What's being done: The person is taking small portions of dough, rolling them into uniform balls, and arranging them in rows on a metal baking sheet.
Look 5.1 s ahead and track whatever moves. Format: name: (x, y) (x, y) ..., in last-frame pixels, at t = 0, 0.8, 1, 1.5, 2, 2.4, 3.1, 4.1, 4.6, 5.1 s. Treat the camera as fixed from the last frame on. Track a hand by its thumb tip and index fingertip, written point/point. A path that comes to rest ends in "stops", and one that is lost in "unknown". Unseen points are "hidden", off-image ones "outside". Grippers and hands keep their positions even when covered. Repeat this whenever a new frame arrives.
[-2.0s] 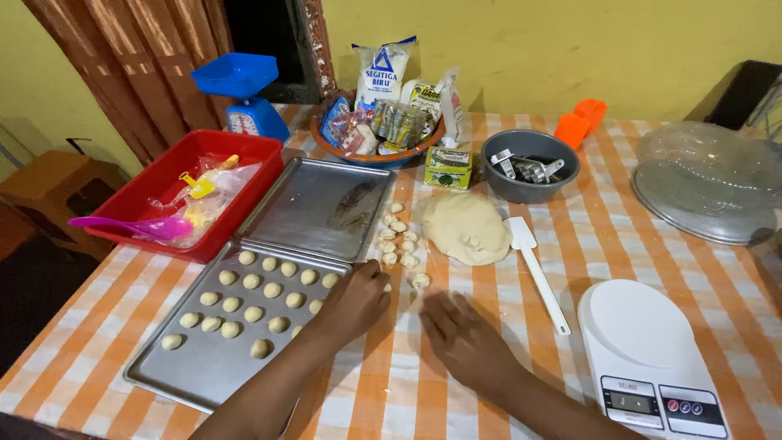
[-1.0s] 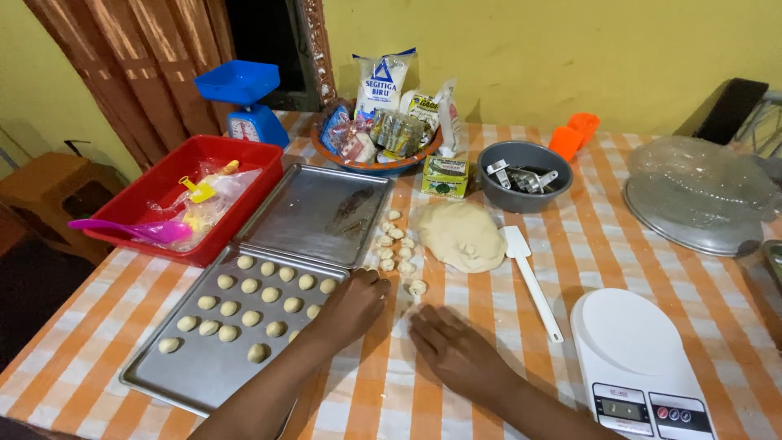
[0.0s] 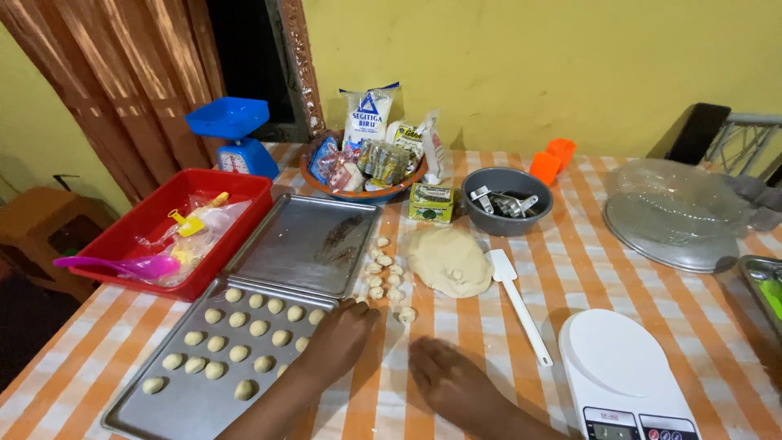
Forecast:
small dough piece: hidden (383, 303) (378, 309) (378, 308) (378, 306) (377, 310) (374, 317) (373, 319) hidden hidden
left hand: (352, 327)/(368, 329) (386, 301)/(367, 323) (390, 314)/(390, 306) (384, 303)/(370, 330) (376, 309)/(386, 288) (373, 311)/(388, 290) (383, 324)/(373, 317) (384, 331)/(369, 319) (349, 323)/(372, 320) (361, 321)/(360, 335)

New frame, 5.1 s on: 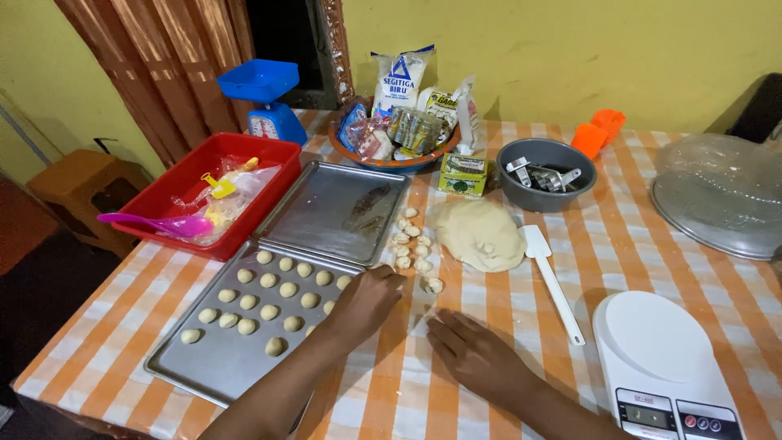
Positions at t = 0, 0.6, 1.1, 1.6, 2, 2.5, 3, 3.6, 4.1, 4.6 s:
smooth round dough ball: hidden hidden hidden hidden (449, 319) (450, 319) (369, 318) (260, 317) (277, 380) (280, 388)
left hand: (389, 289)/(388, 303) (392, 311)/(391, 310) (388, 309)/(390, 311) (377, 308)/(391, 310) (377, 303)/(391, 305) (392, 320)/(402, 322) (411, 298)/(419, 270) (276, 314)/(283, 300) (278, 390)/(290, 374) (284, 400)/(281, 398)
right hand: (443, 347)/(429, 331) (450, 347)/(434, 331) (454, 350)/(432, 334) (449, 340)/(437, 323) (450, 326)/(438, 309) (450, 308)/(437, 309) (415, 283)/(411, 259) (391, 319)/(382, 312) (387, 324)/(383, 326) (407, 336)/(397, 335)

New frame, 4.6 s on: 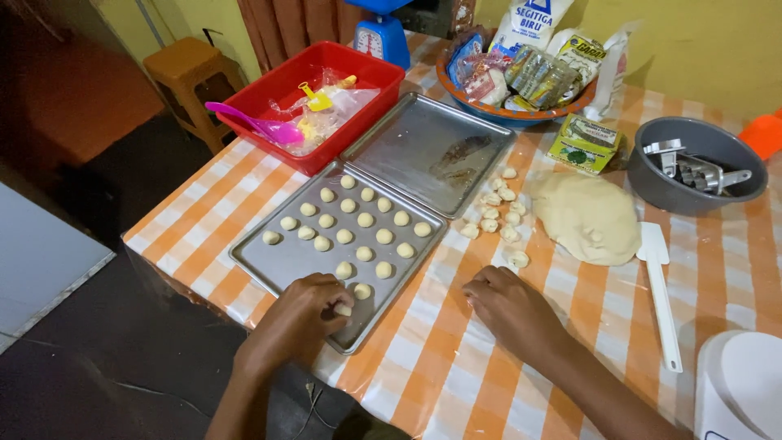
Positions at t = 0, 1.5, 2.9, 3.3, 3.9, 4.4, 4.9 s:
left hand: (347, 322)/(346, 320) (463, 250)/(504, 237) (468, 257)/(491, 254) (454, 260)/(477, 264) stops
right hand: (478, 300)/(467, 296) (552, 339)/(538, 310) (521, 335)/(520, 291) (513, 336)/(520, 295) (522, 332)/(531, 307) (525, 334)/(516, 312) (532, 328)/(530, 302)

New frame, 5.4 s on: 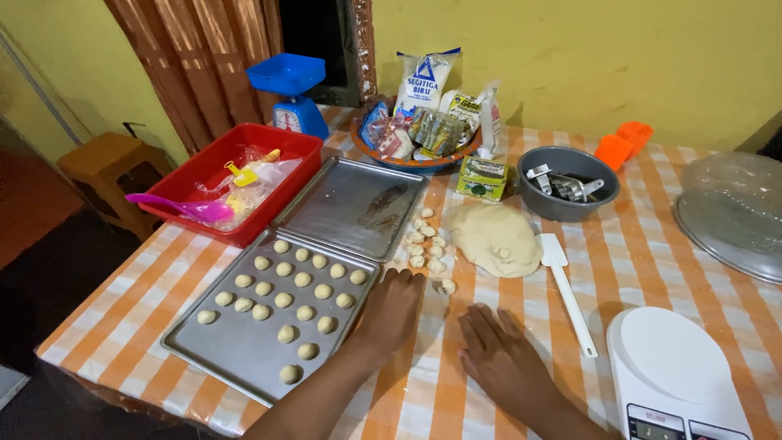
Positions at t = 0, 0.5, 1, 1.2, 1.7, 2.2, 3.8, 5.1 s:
left hand: (395, 301)/(414, 294) (418, 296)/(416, 288) (393, 301)/(415, 291) (390, 303)/(413, 301) (399, 301)/(414, 298) (408, 298)/(415, 294) (396, 305)/(417, 297) (399, 304)/(425, 290)

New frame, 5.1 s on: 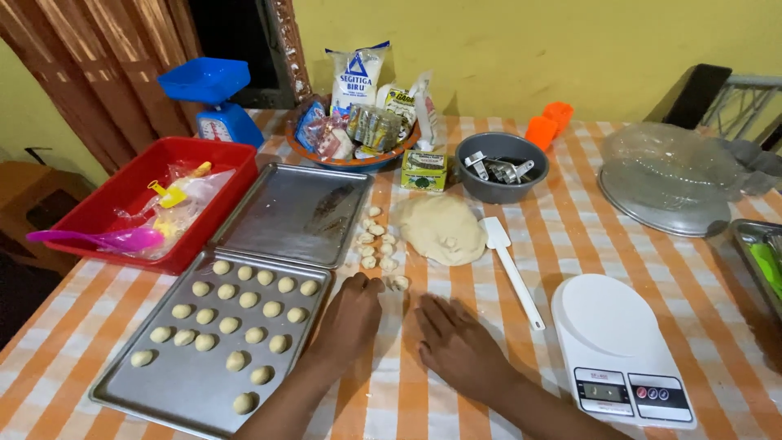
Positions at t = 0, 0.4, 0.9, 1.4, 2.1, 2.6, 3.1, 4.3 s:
left hand: (353, 308)/(378, 291) (358, 303)/(371, 287) (377, 308)/(374, 299) (352, 311)/(381, 293) (352, 303)/(373, 292) (359, 306)/(379, 295) (355, 304)/(378, 287) (350, 309)/(376, 289)

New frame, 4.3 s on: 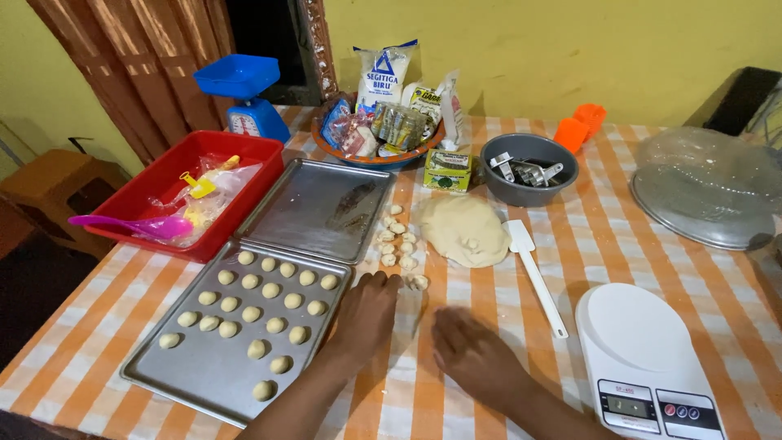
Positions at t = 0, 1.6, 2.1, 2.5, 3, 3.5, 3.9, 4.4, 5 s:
right hand: (435, 344)/(437, 325) (428, 353)/(425, 308) (426, 353)/(436, 303) (428, 355)/(423, 315) (434, 349)/(439, 316) (433, 348)/(440, 306) (438, 347)/(423, 313) (440, 345)/(431, 310) (440, 342)/(431, 329)

